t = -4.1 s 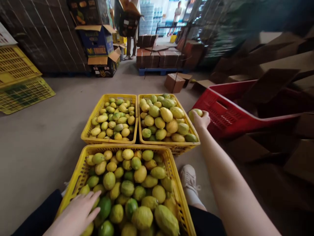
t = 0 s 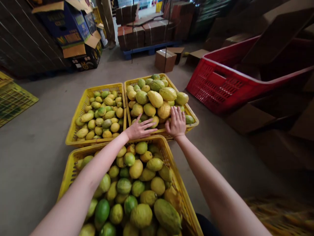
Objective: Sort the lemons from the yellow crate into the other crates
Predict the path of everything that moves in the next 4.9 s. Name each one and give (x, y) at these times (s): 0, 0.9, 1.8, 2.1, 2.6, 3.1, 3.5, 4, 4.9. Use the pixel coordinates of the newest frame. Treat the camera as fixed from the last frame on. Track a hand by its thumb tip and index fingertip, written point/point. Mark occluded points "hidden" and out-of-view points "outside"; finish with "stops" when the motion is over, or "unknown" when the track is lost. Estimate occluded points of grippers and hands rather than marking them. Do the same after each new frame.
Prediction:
yellow crate heaped with large lemons: (159, 106) (158, 105) (157, 106) (156, 106) (158, 105) (157, 101) (158, 94) (156, 86) (154, 79)
left hand: (150, 134)/(157, 131) (149, 132)/(157, 127) (137, 134)/(127, 118) (138, 132)/(130, 120) (138, 133)/(134, 121) (138, 120)/(136, 111) (140, 108)/(139, 102) (143, 93)/(139, 89) (109, 151)/(107, 134)
right hand: (166, 121)/(171, 107) (166, 120)/(171, 106) (158, 129)/(173, 113) (159, 127)/(167, 115) (162, 129)/(168, 112) (161, 116)/(167, 101) (160, 103)/(167, 90) (160, 87)/(166, 79) unknown

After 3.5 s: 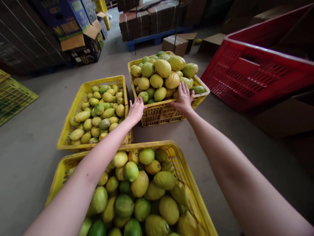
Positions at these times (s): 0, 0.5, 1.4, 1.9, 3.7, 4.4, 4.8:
yellow crate heaped with large lemons: (166, 87) (162, 77) (164, 63) stops
yellow plastic crate with a white tag: hidden hidden hidden hidden (231, 138) (246, 138) (247, 134)
left hand: (143, 105)/(143, 97) (147, 86)/(143, 82) (103, 160)/(100, 140) outside outside (233, 195)/(216, 174) (224, 186)/(212, 175)
right hand: (167, 99)/(177, 81) (167, 79)/(175, 69) unknown

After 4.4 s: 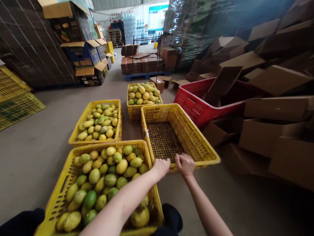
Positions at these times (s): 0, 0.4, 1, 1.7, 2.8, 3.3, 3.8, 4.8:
yellow plastic crate with a white tag: (173, 136) (174, 135) (170, 122) (164, 115) (139, 122) stops
bumpy round yellow-green lemon: (121, 197) (121, 197) (121, 197) (121, 197) (121, 197) (114, 202) (122, 192) (144, 165)
long yellow-green lemon: (142, 200) (142, 200) (142, 200) (142, 200) (142, 200) (142, 200) (142, 200) (138, 192)
left hand: (173, 170)/(168, 161) (170, 167)/(167, 163) (165, 144)/(163, 141) (161, 130)/(152, 133) (82, 179)/(80, 176) (83, 210)/(83, 206) (85, 204)/(84, 200) (146, 207)/(142, 191)
right hand: (175, 154)/(174, 159) (176, 152)/(176, 160) (169, 132)/(170, 138) (162, 124)/(163, 128) (131, 144)/(132, 140) (110, 210)/(109, 194) unknown

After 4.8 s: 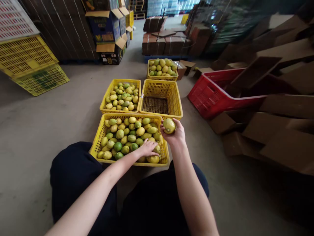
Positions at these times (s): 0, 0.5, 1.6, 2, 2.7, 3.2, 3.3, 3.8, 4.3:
bumpy round yellow-green lemon: (169, 125) (154, 126) (135, 126) (130, 127) (128, 128) (129, 129) (128, 129) (133, 124) (142, 129)
long yellow-green lemon: (155, 148) (118, 120) (122, 127) (117, 124) (116, 125) (114, 128) (113, 128) (117, 121) (122, 125)
left hand: (160, 156)/(159, 148) (116, 110)/(123, 110) (119, 117)/(124, 117) (114, 114)/(119, 113) (112, 113)/(121, 111) (113, 114)/(116, 117) (114, 116)/(113, 120) (111, 116)/(117, 111) (117, 116)/(122, 113)
right hand: (171, 119)/(168, 118) (156, 120)/(151, 119) (137, 120)/(133, 128) (127, 127)/(133, 132) (128, 124)/(129, 127) (125, 136)/(128, 127) (125, 136)/(127, 126) (134, 118)/(131, 120) (146, 120)/(141, 120)

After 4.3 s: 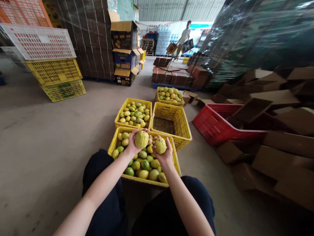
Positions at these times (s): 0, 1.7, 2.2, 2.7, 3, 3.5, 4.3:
long yellow-green lemon: (141, 139) (129, 134) (140, 127) (151, 121) (158, 124) stops
smooth pale green lemon: (120, 169) (120, 169) (120, 169) (120, 169) (120, 169) (119, 167) (133, 148)
left hand: (139, 130)/(144, 128) (117, 130)/(120, 127) unknown

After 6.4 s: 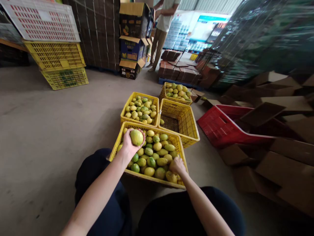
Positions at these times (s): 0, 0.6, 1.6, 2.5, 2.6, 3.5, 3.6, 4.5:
smooth pale green lemon: (136, 137) (140, 138) (166, 137) (159, 134) (159, 135) (156, 134) stops
large blemished yellow lemon: (172, 176) (171, 151) (167, 141) (165, 137) (165, 137) (174, 139) (173, 139) (166, 141)
left hand: (134, 128)/(136, 128) (133, 127)/(136, 130) (148, 122)/(155, 122) (147, 126)/(152, 123) (147, 128)/(152, 125) (146, 125)/(148, 124) stops
right hand: (172, 167)/(172, 161) (166, 154)/(171, 149) (164, 151)/(160, 133) (163, 139)/(160, 133) (161, 137)/(161, 132) (178, 132)/(170, 132) (177, 132)/(169, 133) (166, 134)/(163, 133)

